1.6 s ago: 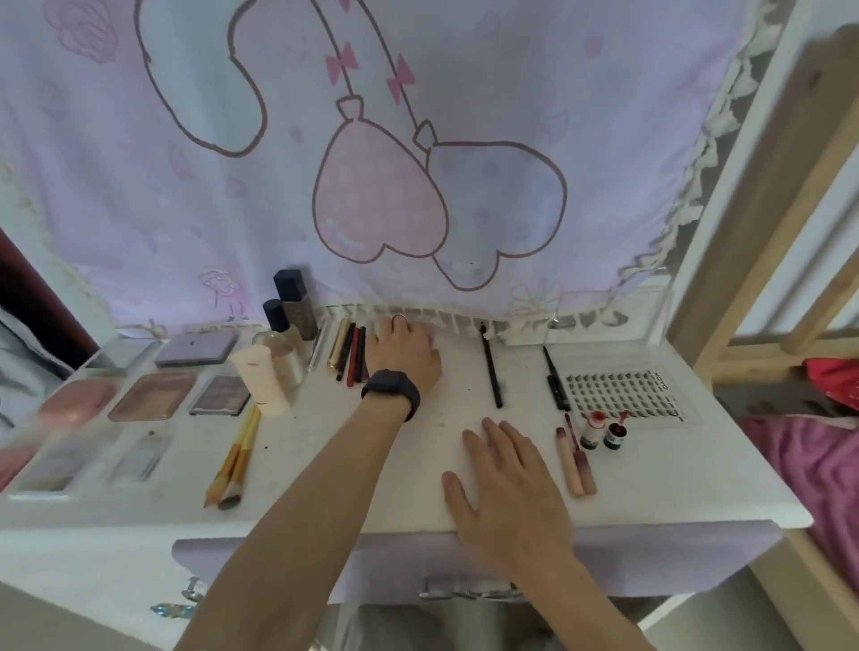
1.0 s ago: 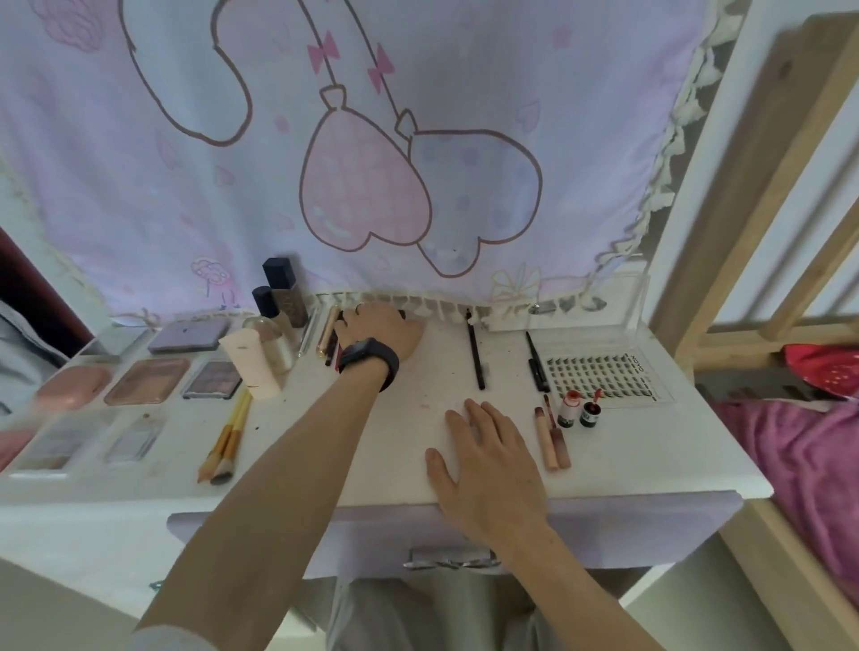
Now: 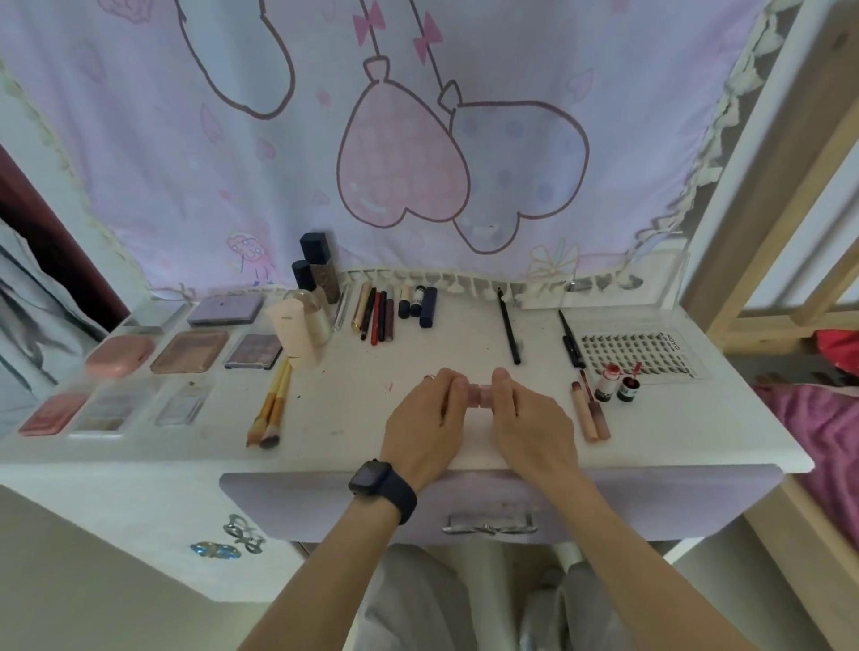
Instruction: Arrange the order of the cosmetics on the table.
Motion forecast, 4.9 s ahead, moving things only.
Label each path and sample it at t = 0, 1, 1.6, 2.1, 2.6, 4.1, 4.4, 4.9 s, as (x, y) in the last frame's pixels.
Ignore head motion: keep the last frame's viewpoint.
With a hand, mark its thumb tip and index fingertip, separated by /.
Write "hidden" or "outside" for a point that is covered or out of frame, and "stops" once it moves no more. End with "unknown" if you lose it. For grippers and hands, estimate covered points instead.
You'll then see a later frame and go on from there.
pink lip gloss bottle: (474, 396) (468, 400) (467, 399) (468, 401) (467, 401) (458, 396) (454, 398) (448, 398)
left hand: (460, 378)/(465, 397) (451, 365)/(455, 414) (451, 364)/(458, 408) (450, 367)/(459, 410) (449, 366)/(459, 409) (438, 364)/(460, 407) (439, 370)/(439, 415) (436, 371)/(440, 416)
right hand: (498, 371)/(472, 396) (489, 396)/(485, 382) (491, 387)/(491, 376) (491, 385)/(484, 391) (491, 391)/(483, 393) (482, 404)/(478, 389) (487, 408)/(474, 396) (468, 418)/(475, 387)

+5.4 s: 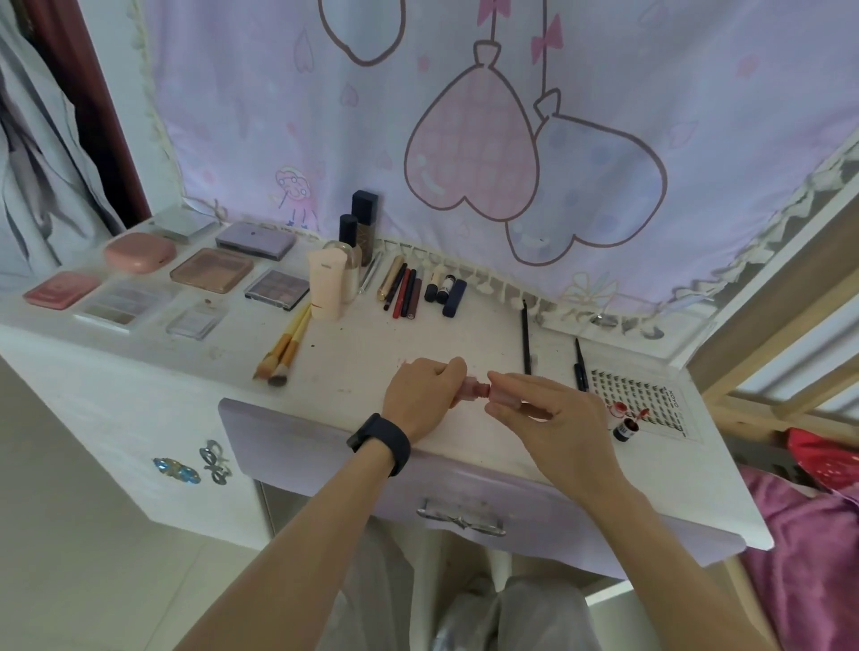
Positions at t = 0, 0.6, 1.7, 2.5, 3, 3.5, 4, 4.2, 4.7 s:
pink lip gloss bottle: (470, 389) (467, 388) (584, 395) (618, 437) stops
pink lip gloss applicator cap: (502, 396) (517, 404) (711, 482) (638, 450) stops
left hand: (459, 358)/(450, 400) (455, 359)/(455, 402) (609, 416)/(597, 406) (637, 440)/(613, 426) (637, 446)/(609, 429) (585, 393)/(578, 372) (449, 327)/(446, 303) (461, 310)/(453, 290) (455, 294)/(449, 289)
right hand: (490, 408)/(490, 372) (504, 415)/(505, 382) (708, 481)/(696, 476) (642, 452)/(636, 437) (637, 453)/(634, 438) (651, 496)/(660, 476) (466, 424)/(468, 397) stops

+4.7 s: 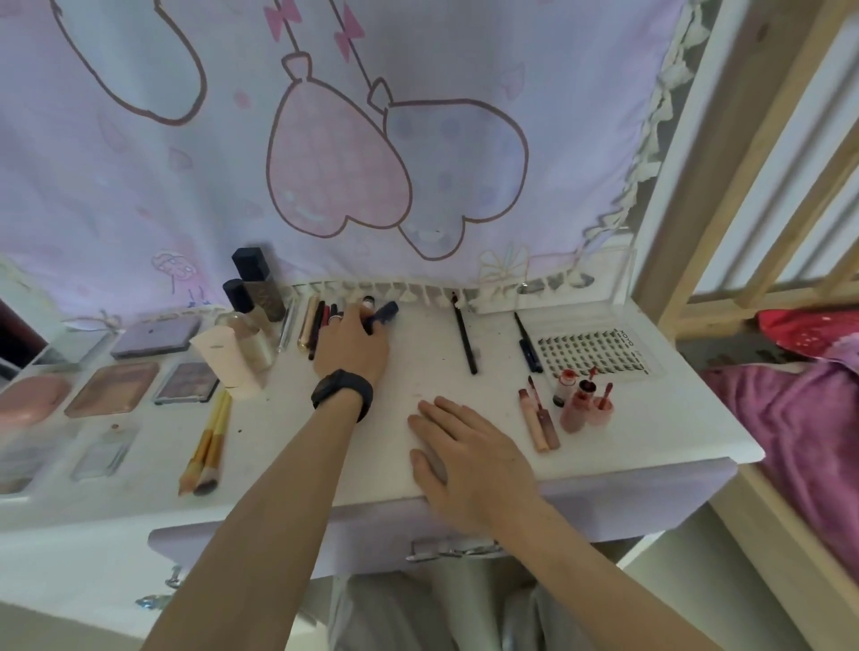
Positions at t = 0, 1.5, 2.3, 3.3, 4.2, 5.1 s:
navy tube with white tip: (381, 315) (397, 425) (387, 423) (463, 419) (661, 433) (618, 430)
navy tube cap: (391, 309) (431, 407) (467, 394) hidden (593, 435) (585, 437)
left hand: (374, 318)/(368, 314) (407, 422)/(417, 399) (398, 428)/(400, 407) (467, 406)/(471, 394) (614, 448)/(610, 420) (596, 437)/(573, 408)
right hand: (416, 452)/(415, 418) (436, 392)/(442, 429) (475, 396)/(455, 407) (473, 427)/(456, 415) (648, 449)/(656, 442) (618, 451)/(615, 427)

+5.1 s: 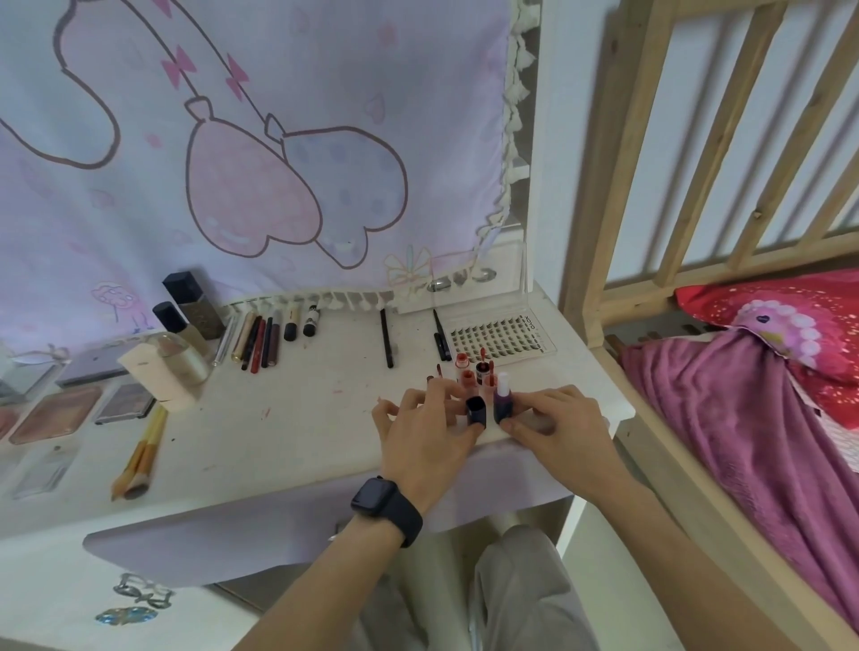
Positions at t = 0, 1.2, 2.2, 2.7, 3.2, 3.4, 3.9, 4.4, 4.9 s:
white and black lip tint tube: (311, 321) (311, 321) (311, 321) (317, 316) (309, 362) (326, 396) (318, 395) (316, 418) (336, 425)
left hand: (478, 409)/(459, 386) (425, 412)/(420, 399) (302, 331)/(291, 324) (309, 320)/(299, 326) (278, 364)/(290, 360) (293, 394)/(305, 386) (297, 388)/(303, 377) (334, 414)/(333, 399) (320, 395)/(310, 442)
right hand: (506, 420)/(503, 400) (520, 433)/(520, 410) (329, 414)/(341, 387) (332, 419)/(344, 392) (326, 407)/(351, 367) (330, 408)/(340, 377) (331, 416)/(329, 399) (341, 396)/(353, 432) (340, 400)/(358, 437)

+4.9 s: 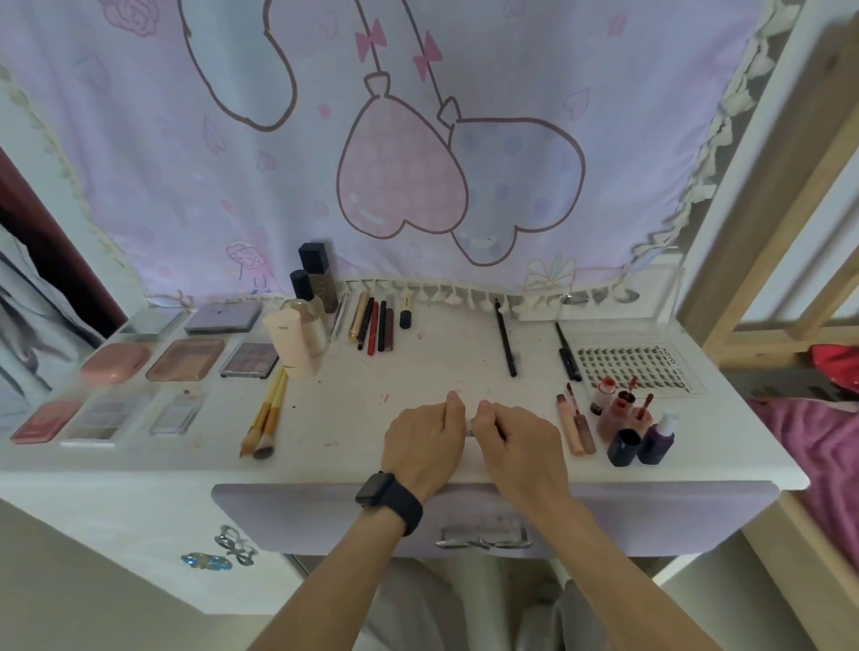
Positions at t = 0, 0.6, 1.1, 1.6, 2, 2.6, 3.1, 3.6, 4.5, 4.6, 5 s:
white and black lip tint tube: (468, 428) (461, 411) (466, 410) (457, 412) (457, 411) (449, 398) (440, 393) (448, 401) stops
left hand: (453, 393)/(443, 441) (452, 380)/(459, 404) (453, 384)/(466, 416) (435, 384)/(445, 435) (433, 383)/(442, 434) (425, 359)/(418, 415) (411, 357)/(411, 401) (440, 382)/(443, 405) (440, 398)/(445, 383) stops
right hand: (485, 405)/(497, 447) (480, 390)/(485, 436) (491, 379)/(487, 427) (473, 395)/(479, 437) (472, 380)/(477, 432) (461, 378)/(468, 413) (454, 365)/(461, 410) (471, 385)/(463, 407) (479, 387)/(471, 390) (480, 395)/(470, 396) (476, 396)/(468, 395)

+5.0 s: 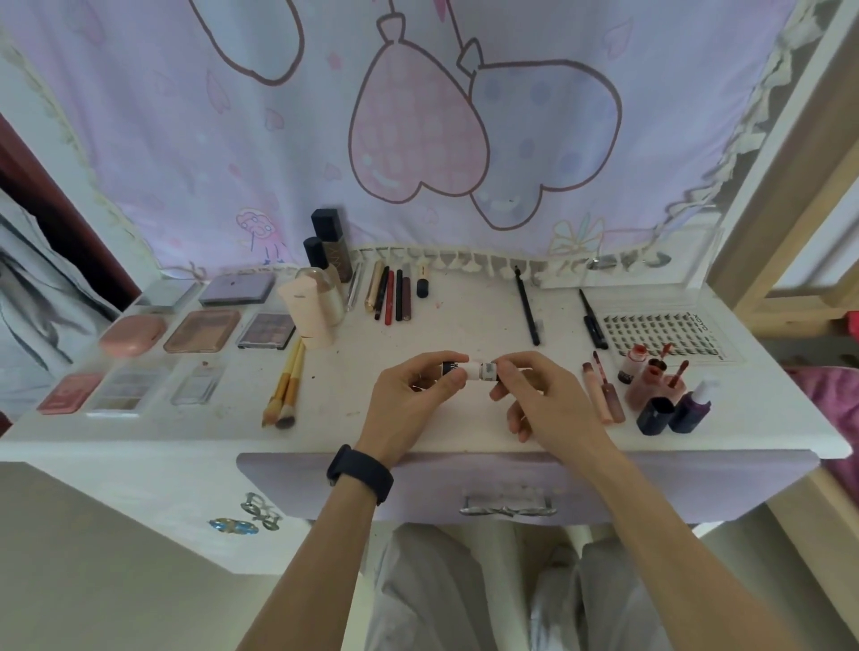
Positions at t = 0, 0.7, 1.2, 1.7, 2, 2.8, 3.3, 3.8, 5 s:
white and black lip tint tube: (466, 370) (467, 369) (464, 368) (448, 359) (446, 355) (639, 249) (734, 323) (702, 354) (700, 357)
black and white lip tint applicator cap: (491, 370) (493, 370) (501, 370) (506, 372) (512, 373) (845, 332) (794, 363) (738, 362) (722, 361)
left hand: (462, 369)/(466, 356) (459, 370)/(465, 354) (450, 363)/(459, 358) (431, 351)/(444, 350) (427, 350)/(441, 348) (622, 260)/(635, 264) (734, 339)/(721, 323) (711, 374)/(693, 349) (553, 331)/(552, 321)
right hand: (502, 364)/(493, 363) (501, 361)/(493, 358) (505, 380)/(499, 362) (509, 381)/(503, 364) (514, 379)/(510, 365) (829, 356)/(796, 337) (765, 371)/(776, 368) (724, 360)/(729, 358) (709, 401)/(700, 385)

